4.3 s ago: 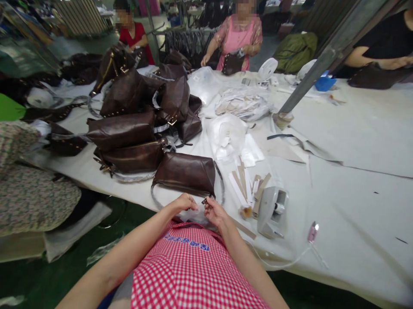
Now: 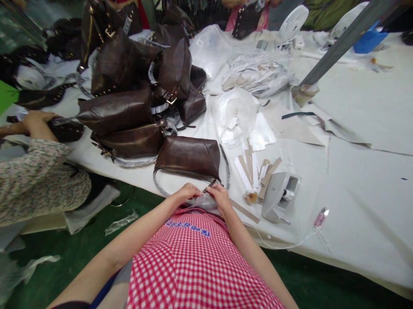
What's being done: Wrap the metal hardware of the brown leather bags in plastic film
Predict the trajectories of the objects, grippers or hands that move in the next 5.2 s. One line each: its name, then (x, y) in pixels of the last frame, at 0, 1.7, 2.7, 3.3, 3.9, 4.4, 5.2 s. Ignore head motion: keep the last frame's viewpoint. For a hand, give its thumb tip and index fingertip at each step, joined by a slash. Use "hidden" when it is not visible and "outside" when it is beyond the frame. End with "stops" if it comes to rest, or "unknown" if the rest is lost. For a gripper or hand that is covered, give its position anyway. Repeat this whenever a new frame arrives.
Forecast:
small clear plastic film piece: (203, 198) (206, 192) (208, 189) (205, 194) stops
left hand: (203, 194)/(199, 197) (212, 189)/(208, 187) (213, 184)/(209, 185) (210, 185)/(207, 186) (209, 185)/(207, 187) (208, 189)/(205, 194) (208, 188)/(206, 194)

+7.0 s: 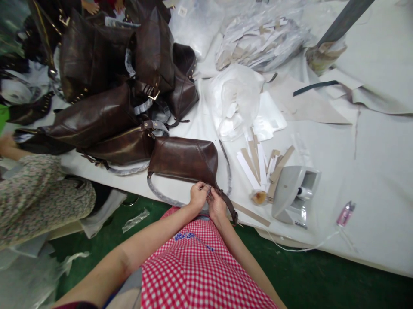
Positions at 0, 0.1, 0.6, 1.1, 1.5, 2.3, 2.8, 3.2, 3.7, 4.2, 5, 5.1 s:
small clear plastic film piece: (209, 193) (209, 194) (208, 191) (208, 191) (208, 191) (207, 194) (209, 188) stops
strip of clear tape: hidden hidden hidden hidden hidden hidden hidden hidden (299, 218) (273, 237) (213, 187) (213, 186)
right hand: (211, 189)/(213, 188) (211, 190)/(212, 189) (210, 189)/(211, 188) (210, 189)/(212, 190) (210, 189)/(212, 189) (211, 188)/(211, 191) (211, 190)/(209, 190) (323, 218)/(316, 214) (304, 213)/(305, 216) (276, 232)/(284, 243) (215, 186)/(212, 190) (215, 186)/(212, 190)

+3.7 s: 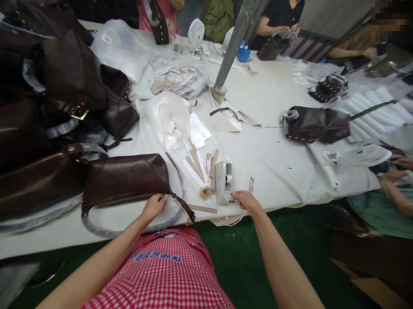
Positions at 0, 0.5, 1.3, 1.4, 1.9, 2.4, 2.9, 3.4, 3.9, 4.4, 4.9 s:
strip of clear tape: (230, 199) (220, 221) (168, 199) (168, 199) hidden hidden hidden hidden hidden hidden hidden
left hand: (165, 199)/(165, 204) (166, 197)/(167, 200) (165, 202)/(166, 203) (165, 203)/(166, 201) (165, 203)/(166, 203) (169, 204)/(167, 207) (168, 203)/(165, 204) (164, 205)/(162, 207) (165, 201)/(168, 198) (171, 212)/(174, 215) (170, 226)/(168, 226)
right hand: (231, 194)/(232, 196) (221, 217)/(227, 222) (169, 197)/(167, 203) stops

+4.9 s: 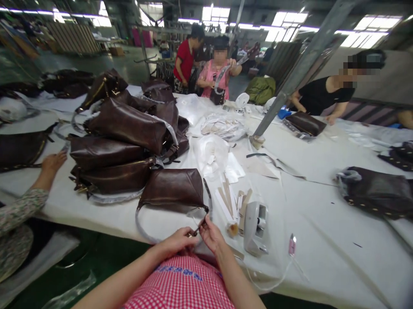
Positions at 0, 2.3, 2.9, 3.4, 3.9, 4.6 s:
brown leather shoulder bag: (173, 189) (175, 177) (176, 187) (176, 188) (182, 190) (180, 185)
small clear plastic film piece: hidden (215, 183) (212, 205) (209, 226) (210, 240) (203, 210)
left hand: (199, 239)/(195, 240) (213, 187)/(211, 193) (198, 240)/(198, 244) (210, 225)/(209, 227) (231, 235)/(239, 227) (203, 199)/(192, 215)
right hand: (204, 215)/(205, 219) (212, 213)/(206, 214) (197, 222)/(196, 220) (208, 229)/(207, 231) (207, 225)/(205, 226) (215, 225)/(214, 225)

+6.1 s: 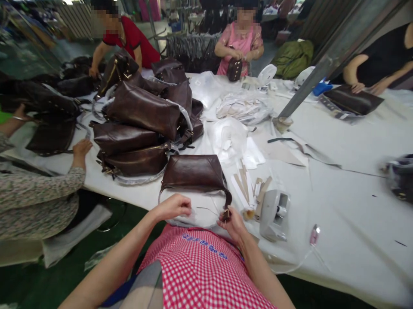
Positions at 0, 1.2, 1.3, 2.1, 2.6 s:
brown leather shoulder bag: (192, 173) (189, 165) (188, 165) (186, 168) (187, 164)
small clear plastic film piece: (194, 211) (185, 218) (183, 216) (194, 227) (195, 216)
left hand: (189, 213)/(187, 214) (184, 218)/(179, 217) (183, 219)/(179, 217) (191, 226)/(190, 226) (193, 214)/(194, 217)
right hand: (226, 203)/(224, 209) (202, 201)/(202, 196) (201, 201)/(201, 194) (202, 202)/(199, 198) (199, 200)/(203, 190)

